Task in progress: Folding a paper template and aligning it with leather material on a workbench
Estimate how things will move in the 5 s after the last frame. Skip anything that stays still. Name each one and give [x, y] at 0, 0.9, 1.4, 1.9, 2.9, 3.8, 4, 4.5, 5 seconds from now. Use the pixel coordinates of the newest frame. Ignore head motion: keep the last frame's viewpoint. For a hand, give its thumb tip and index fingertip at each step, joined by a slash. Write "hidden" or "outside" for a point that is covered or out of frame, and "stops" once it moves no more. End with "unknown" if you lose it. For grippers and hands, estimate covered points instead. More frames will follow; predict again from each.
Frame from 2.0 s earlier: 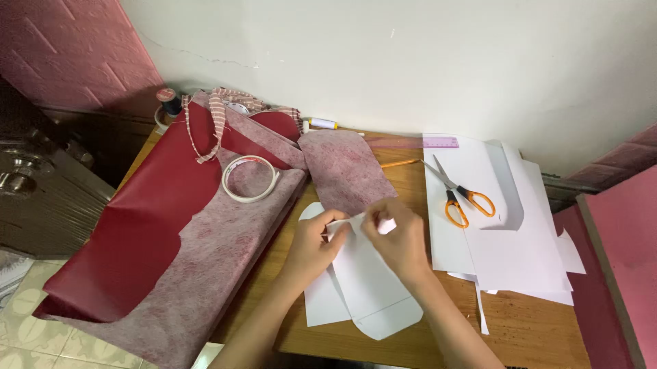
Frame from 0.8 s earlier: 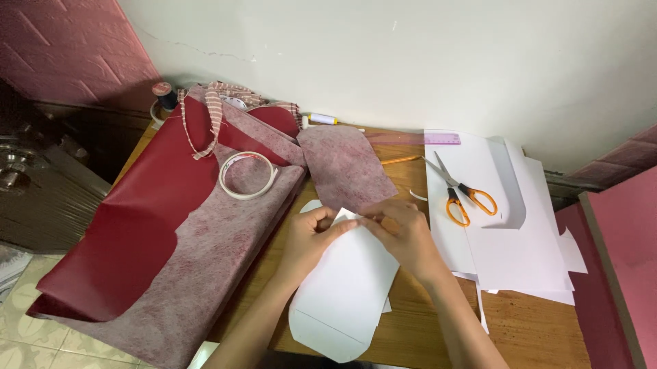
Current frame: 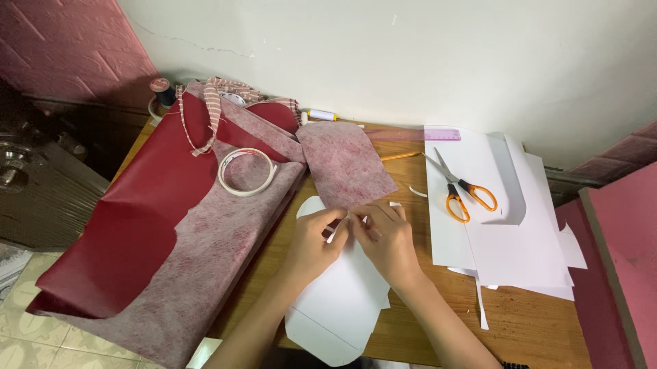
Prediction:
white paper template with rounded flap: [340, 290] [340, 292] [340, 291] [339, 292] [344, 286] [344, 268] stops
left hand: [351, 222]/[353, 225] [348, 228]/[349, 235] [346, 220]/[350, 224] [355, 225]/[353, 232] [336, 208]/[340, 220] [352, 220]/[349, 217] [349, 219]/[348, 220] stops

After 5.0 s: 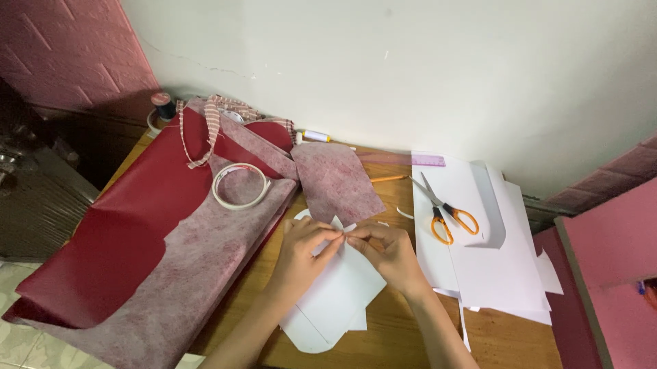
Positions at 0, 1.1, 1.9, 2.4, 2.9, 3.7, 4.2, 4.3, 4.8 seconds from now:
white paper template with rounded flap: [336, 287] [336, 284] [336, 294] [335, 294] [336, 292] [355, 277] [344, 276] [343, 276] [344, 290]
left hand: [343, 239]/[340, 240] [293, 219]/[294, 214] [336, 231]/[338, 228] [319, 230]/[315, 230] [332, 239]/[316, 233] [345, 251]/[346, 237] [338, 243]/[338, 232] [340, 241]/[339, 231] [341, 244]/[344, 244]
right hand: [349, 240]/[344, 241] [361, 231]/[359, 227] [347, 235]/[343, 229] [441, 200]/[425, 196] [375, 222]/[370, 212] [391, 215]/[382, 214] [398, 215]/[388, 212] [375, 224]/[370, 220] [345, 241]/[344, 238]

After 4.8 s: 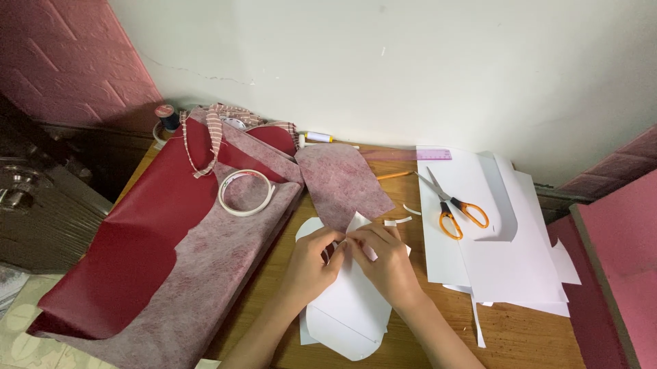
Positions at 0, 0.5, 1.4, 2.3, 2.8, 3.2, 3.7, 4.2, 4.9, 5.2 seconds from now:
white paper template with rounded flap: [351, 290] [353, 291] [353, 293] [360, 285] [370, 268] [365, 266] [361, 268] [365, 274] [366, 264] [363, 254]
left hand: [346, 244]/[349, 244] [344, 247]/[345, 248] [349, 247]/[350, 250] [351, 243]/[348, 239] [346, 240]/[347, 238] [349, 242]/[349, 239] [346, 243]/[350, 243] [348, 249]/[352, 250] [344, 239]/[348, 232] [334, 234]/[342, 216]
right hand: [350, 241]/[349, 239] [355, 241]/[356, 243] [360, 241]/[359, 243] [393, 210]/[387, 213] [409, 207]/[405, 212] [354, 237]/[353, 233] [355, 240]/[352, 238] [356, 247]/[357, 250] [410, 219]/[409, 215] [443, 208]/[440, 207]

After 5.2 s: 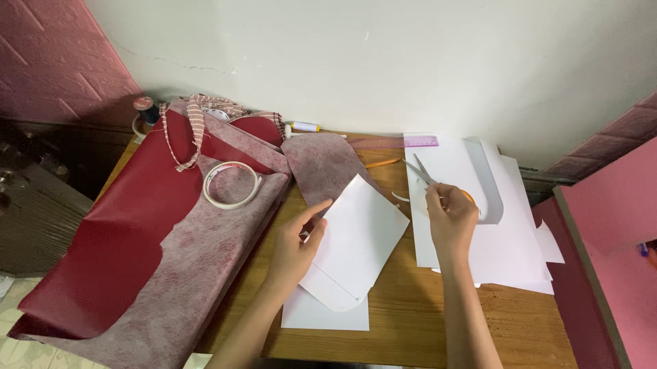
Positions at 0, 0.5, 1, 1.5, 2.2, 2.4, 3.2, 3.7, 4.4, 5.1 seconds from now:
white paper template with rounded flap: [352, 242] [357, 247] [359, 247] [360, 243] [363, 226] [364, 232] [369, 197] [359, 197] [350, 192] [342, 194]
left hand: [323, 223]/[330, 205] [329, 224]/[330, 217] [331, 223]/[334, 214] [332, 221]/[336, 212] [327, 218]/[325, 212] [330, 220]/[327, 216] [334, 219]/[331, 215] [328, 229]/[335, 223] [329, 232]/[339, 227] [296, 209]/[298, 200]
right hand: [430, 194]/[427, 193] [411, 190]/[407, 187] [393, 199]/[388, 199] [395, 197]/[389, 198] [428, 183]/[411, 185] [399, 193]/[397, 190] [334, 220]/[332, 211] [341, 218]/[340, 216] [348, 224]/[343, 225] [426, 197]/[421, 198]

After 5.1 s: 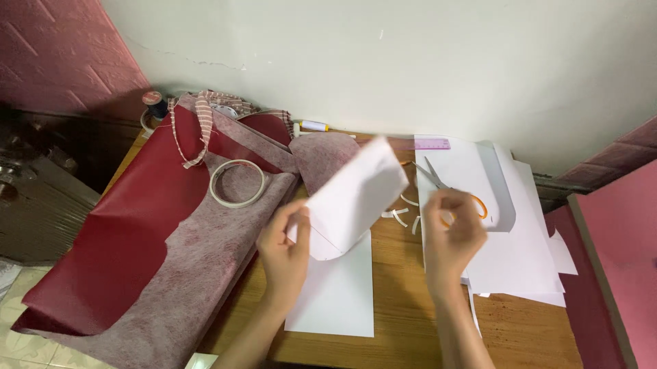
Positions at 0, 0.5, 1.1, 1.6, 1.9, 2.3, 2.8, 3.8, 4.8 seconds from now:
white paper template with rounded flap: [351, 199] [335, 198] [363, 262] [365, 263] [378, 211] [367, 232] [369, 244] [380, 199] [352, 187]
left hand: [303, 213]/[306, 204] [282, 201]/[281, 193] [339, 221]/[334, 220] [333, 219]/[332, 224] [301, 204]/[330, 208] [321, 213]/[324, 208] [321, 212]/[322, 207] [341, 191]/[351, 181] [290, 169]/[292, 165]
right hand: [439, 205]/[434, 206] [426, 199]/[430, 201] [388, 225]/[386, 212] [386, 225]/[384, 224] [424, 194]/[419, 198] [408, 202]/[404, 208] [417, 201]/[407, 201] [361, 183]/[363, 181] [437, 171]/[434, 169]

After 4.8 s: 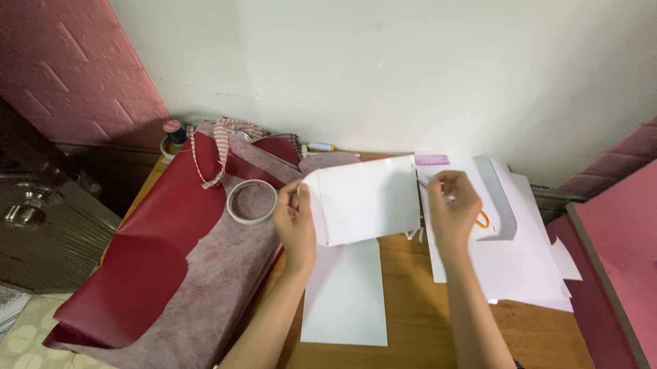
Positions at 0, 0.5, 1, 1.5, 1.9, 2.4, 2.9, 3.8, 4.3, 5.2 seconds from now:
white paper template with rounded flap: [360, 200] [378, 216] [386, 222] [389, 227] [385, 229] [386, 212] [375, 215] [372, 238] stops
left hand: [304, 186]/[305, 182] [322, 195]/[323, 189] [333, 196]/[335, 194] [337, 200]/[327, 178] [340, 197]/[339, 197] [335, 194]/[337, 193] [327, 195]/[327, 192] [362, 210]/[369, 206] [363, 211]/[369, 207] [336, 201]/[341, 195]
right hand: [438, 183]/[436, 182] [447, 176]/[431, 172] [410, 191]/[416, 199] [419, 183]/[421, 194] [413, 188]/[417, 198] [437, 192]/[437, 199] [449, 177]/[447, 180] [374, 201]/[371, 202] [373, 208]/[370, 208] [424, 197]/[423, 200]

